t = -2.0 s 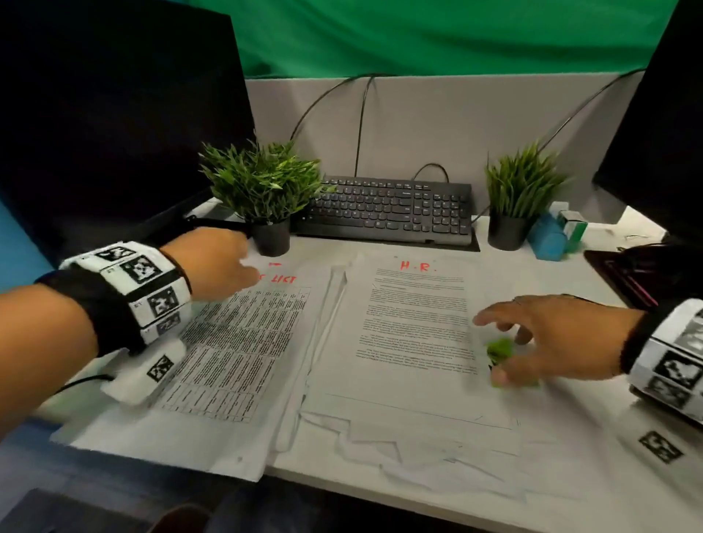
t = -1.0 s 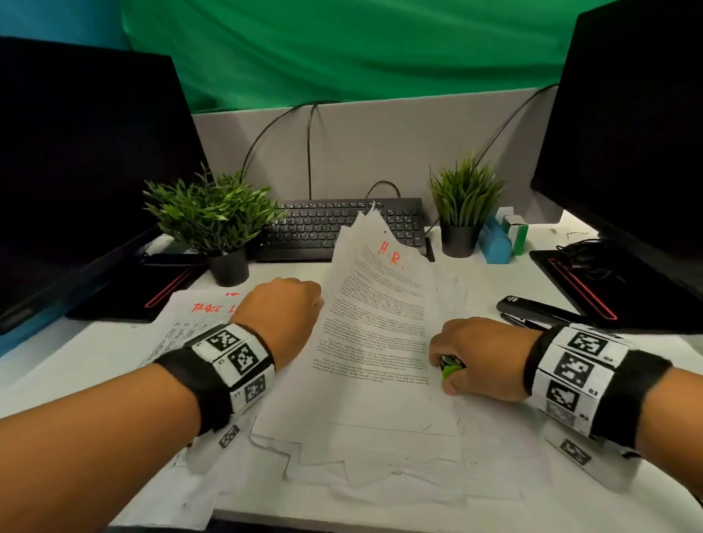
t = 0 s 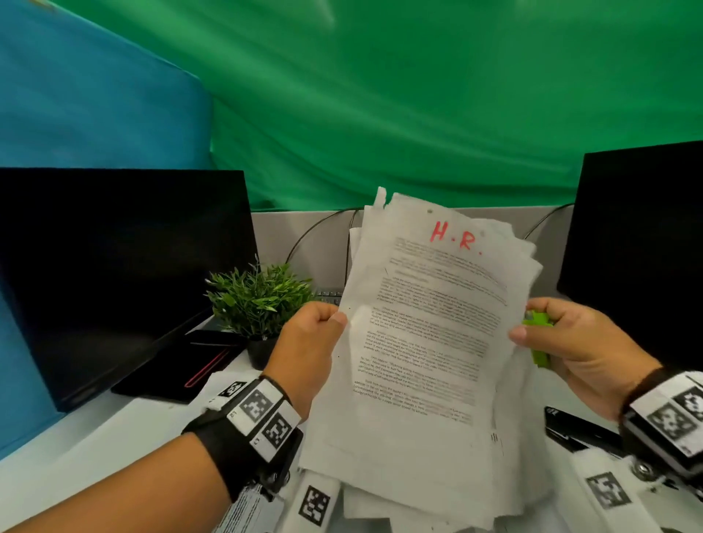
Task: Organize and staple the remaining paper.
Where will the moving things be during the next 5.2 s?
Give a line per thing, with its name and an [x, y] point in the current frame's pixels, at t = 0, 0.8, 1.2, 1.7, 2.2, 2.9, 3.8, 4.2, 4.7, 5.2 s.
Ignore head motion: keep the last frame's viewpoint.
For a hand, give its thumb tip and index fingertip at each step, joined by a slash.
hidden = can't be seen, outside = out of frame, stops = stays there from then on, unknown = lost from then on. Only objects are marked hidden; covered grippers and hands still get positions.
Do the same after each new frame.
paper stack marked H.R.: [426, 349] [433, 444] [435, 465] [432, 438] [435, 451] [440, 461] [437, 458] [437, 451] [426, 471] [431, 477]
green staple remover: [538, 332] [490, 363] [491, 388] [429, 394] [402, 391] [396, 394] hidden hidden hidden hidden
left hand: [340, 313]/[348, 320] [359, 375]/[371, 373] [356, 388]/[371, 392] [356, 380]/[361, 368] [374, 391]/[372, 377] [372, 389]/[377, 378] [373, 387]/[374, 380] [373, 394]/[369, 391] [348, 405]/[342, 373] [364, 425]/[368, 420]
right hand: [509, 341]/[500, 314] [463, 384]/[467, 358] [467, 417]/[468, 385] [410, 425]/[412, 393] [380, 411]/[389, 372] [379, 401]/[387, 384] [380, 388]/[383, 394] [399, 368]/[400, 379] [394, 417]/[391, 426] [364, 431]/[370, 415]

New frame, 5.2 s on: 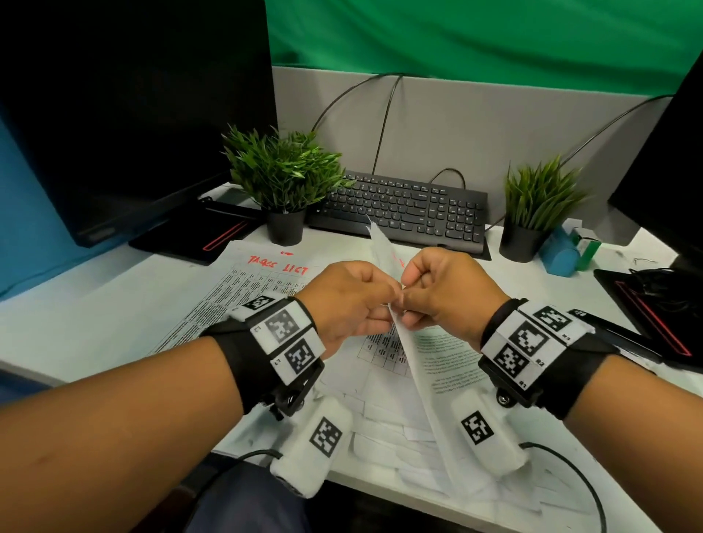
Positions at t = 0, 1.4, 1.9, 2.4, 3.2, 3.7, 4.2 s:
paper stack marked H.R.: [439, 357] [387, 292] [387, 292] [387, 292] [423, 345] [402, 235] [398, 209]
green staple remover: hidden hidden hidden [529, 374] [561, 385] [607, 272] [582, 281]

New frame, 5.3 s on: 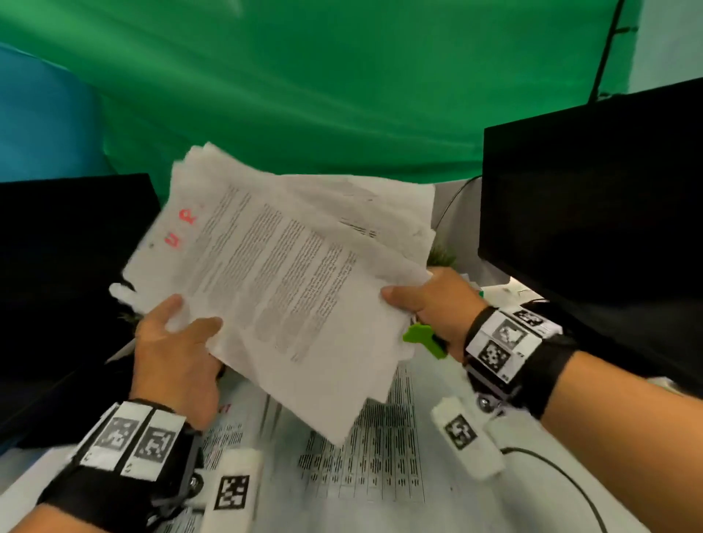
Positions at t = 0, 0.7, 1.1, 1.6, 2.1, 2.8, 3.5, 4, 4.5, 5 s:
paper stack marked H.R.: [283, 280] [331, 327] [340, 344] [330, 397] [353, 412] [353, 440] [356, 451] [354, 444] [356, 439] [356, 438]
green staple remover: [424, 337] [473, 236] [411, 226] [409, 478] [377, 443] [297, 426] [296, 432] [311, 428] [336, 435] [361, 443]
left hand: [216, 320]/[199, 292] [277, 283]/[241, 229] [294, 232]/[276, 242] [255, 421]/[251, 422] [268, 440]/[270, 444] [283, 428]/[285, 421] [289, 428]/[293, 420] [284, 429]/[291, 424] [300, 430]/[294, 422] [303, 425]/[296, 420]
right hand: [381, 294]/[381, 286] [398, 223]/[407, 222] [341, 203]/[361, 201] [347, 464]/[384, 448] [372, 474]/[364, 419] [282, 444]/[293, 412] [288, 445]/[310, 434] [295, 454]/[317, 430] [293, 431]/[306, 431] [314, 425]/[312, 432]

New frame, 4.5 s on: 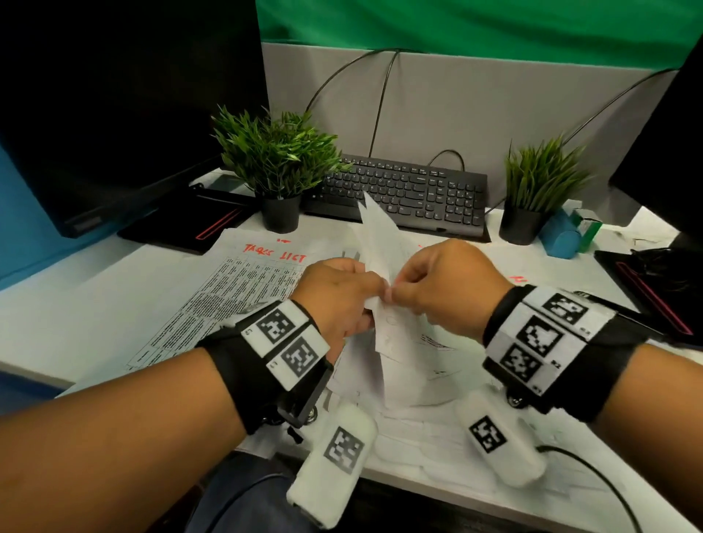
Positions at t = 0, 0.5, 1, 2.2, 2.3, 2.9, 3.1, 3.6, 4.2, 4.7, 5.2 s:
paper stack marked H.R.: [412, 324] [412, 324] [401, 307] [378, 272] [378, 272] [378, 272] [378, 272] [421, 299] [374, 128] [460, 161] [432, 197]
green staple remover: [434, 304] [459, 318] [484, 333] hidden hidden hidden hidden [487, 330] [526, 332] [528, 325] [528, 325]
left hand: [390, 290]/[383, 282] [394, 286]/[386, 281] [359, 288]/[349, 246] unknown
right hand: [383, 288]/[395, 293] [404, 291]/[406, 294] [425, 305]/[423, 314] unknown

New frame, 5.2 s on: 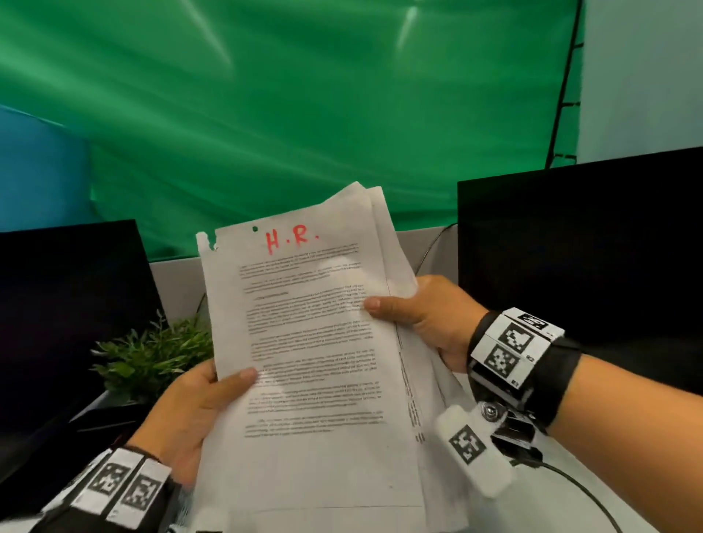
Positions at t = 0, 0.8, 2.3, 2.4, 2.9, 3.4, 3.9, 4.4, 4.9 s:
paper stack marked H.R.: [319, 363] [319, 368] [334, 337] [332, 351] [342, 350] [338, 347] [312, 342] [312, 358] [327, 356]
black stapler: [516, 442] [516, 442] [516, 442] [516, 442] [516, 442] [516, 442] [488, 441] [474, 410] [451, 213]
left hand: [258, 379]/[268, 361] [245, 360]/[265, 353] [260, 340]/[267, 340] [258, 351]/[269, 350] [269, 358]/[284, 351] [275, 345]/[281, 345] [257, 324]/[244, 342] [243, 328]/[231, 351] [263, 330]/[255, 351]
right hand: [369, 309]/[365, 302] [352, 314]/[357, 303] [370, 329]/[368, 314] [370, 340]/[370, 321] [369, 342]/[370, 322] [374, 348]/[373, 326] [472, 456]/[481, 415] [459, 405]/[463, 384] [450, 159]/[466, 169]

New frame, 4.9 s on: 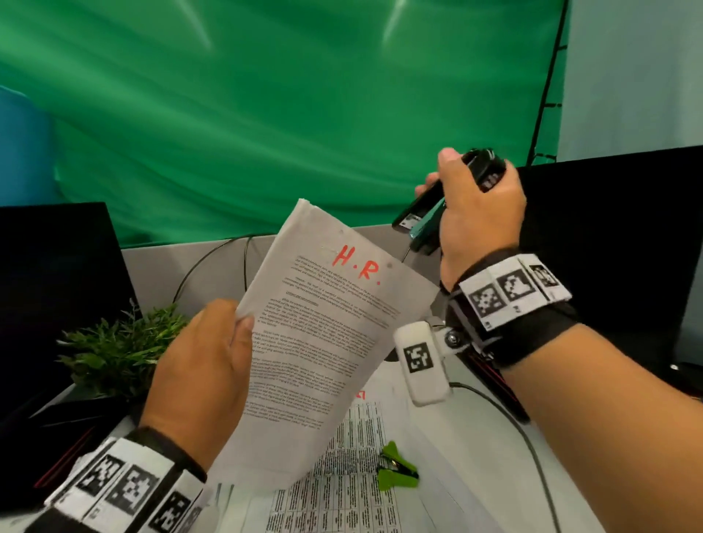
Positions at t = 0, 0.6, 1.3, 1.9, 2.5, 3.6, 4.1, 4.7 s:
paper stack marked H.R.: [313, 346] [318, 355] [330, 358] [180, 368] [111, 517] stops
green staple remover: [395, 469] [395, 469] [395, 469] [395, 469] [395, 469] [420, 458] [430, 382] [420, 370]
black stapler: [448, 200] [434, 211] [440, 237] [454, 381] [460, 450] stops
paper stack marked Tasks List: [341, 478] [341, 478] [341, 478] [341, 478] [341, 478] [339, 475] [331, 446] [345, 461]
left hand: [249, 318]/[239, 339] [252, 325]/[239, 348] [273, 329]/[266, 344] [100, 354]/[108, 357] [105, 490]/[86, 462] [284, 429]/[266, 457] [238, 439]/[249, 455] [265, 393]/[267, 380]
right hand: [444, 148]/[459, 159] [446, 143]/[452, 168] [433, 186]/[438, 219] [435, 355]/[441, 358] [378, 438]/[370, 398] [404, 472]/[392, 455] [418, 385]/[404, 372] [401, 374]/[391, 373]

